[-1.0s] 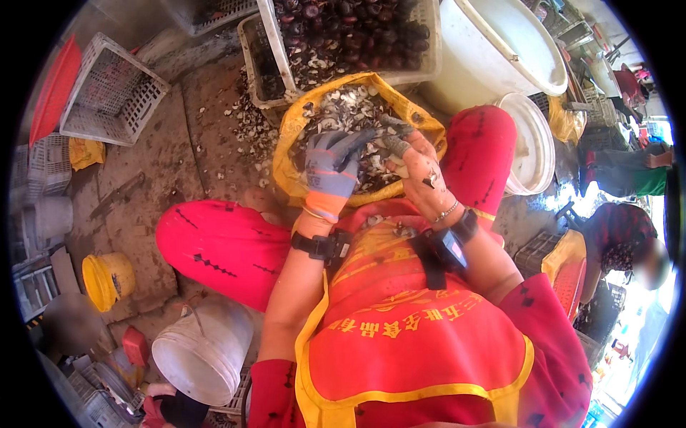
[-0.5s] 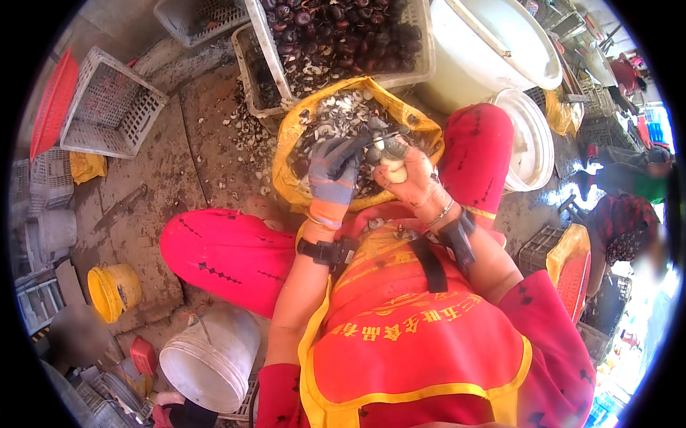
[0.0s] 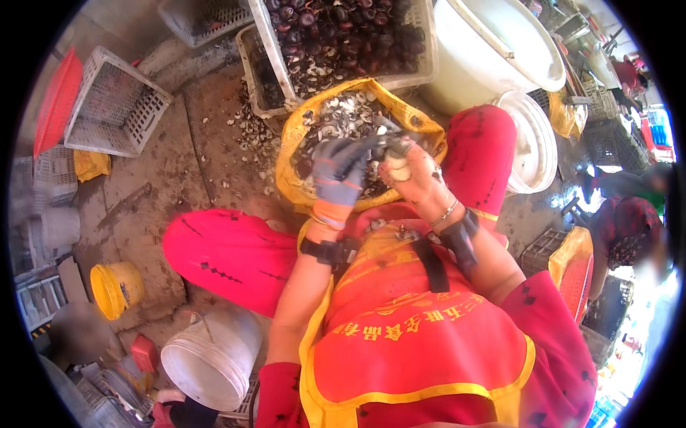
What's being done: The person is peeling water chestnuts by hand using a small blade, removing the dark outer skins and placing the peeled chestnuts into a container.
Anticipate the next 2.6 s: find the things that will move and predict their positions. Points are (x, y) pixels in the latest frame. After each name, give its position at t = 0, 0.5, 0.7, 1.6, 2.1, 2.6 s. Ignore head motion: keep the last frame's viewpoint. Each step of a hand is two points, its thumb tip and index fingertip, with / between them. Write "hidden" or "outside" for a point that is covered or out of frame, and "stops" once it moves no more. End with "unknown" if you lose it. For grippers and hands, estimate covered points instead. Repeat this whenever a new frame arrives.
small peeling blade: (381, 138) (365, 139) (344, 137) (342, 130) (347, 127) (345, 120)
left hand: (359, 151)/(364, 138) (356, 155)/(356, 138) (339, 152)/(338, 138) (332, 151)/(326, 138) (340, 148)/(337, 134) (336, 141)/(334, 129)
right hand: (397, 138)/(389, 134) (399, 150)/(385, 136) (410, 146)/(401, 131) (556, 149)/(552, 137) (414, 75)/(403, 59) (347, 83)/(338, 81)

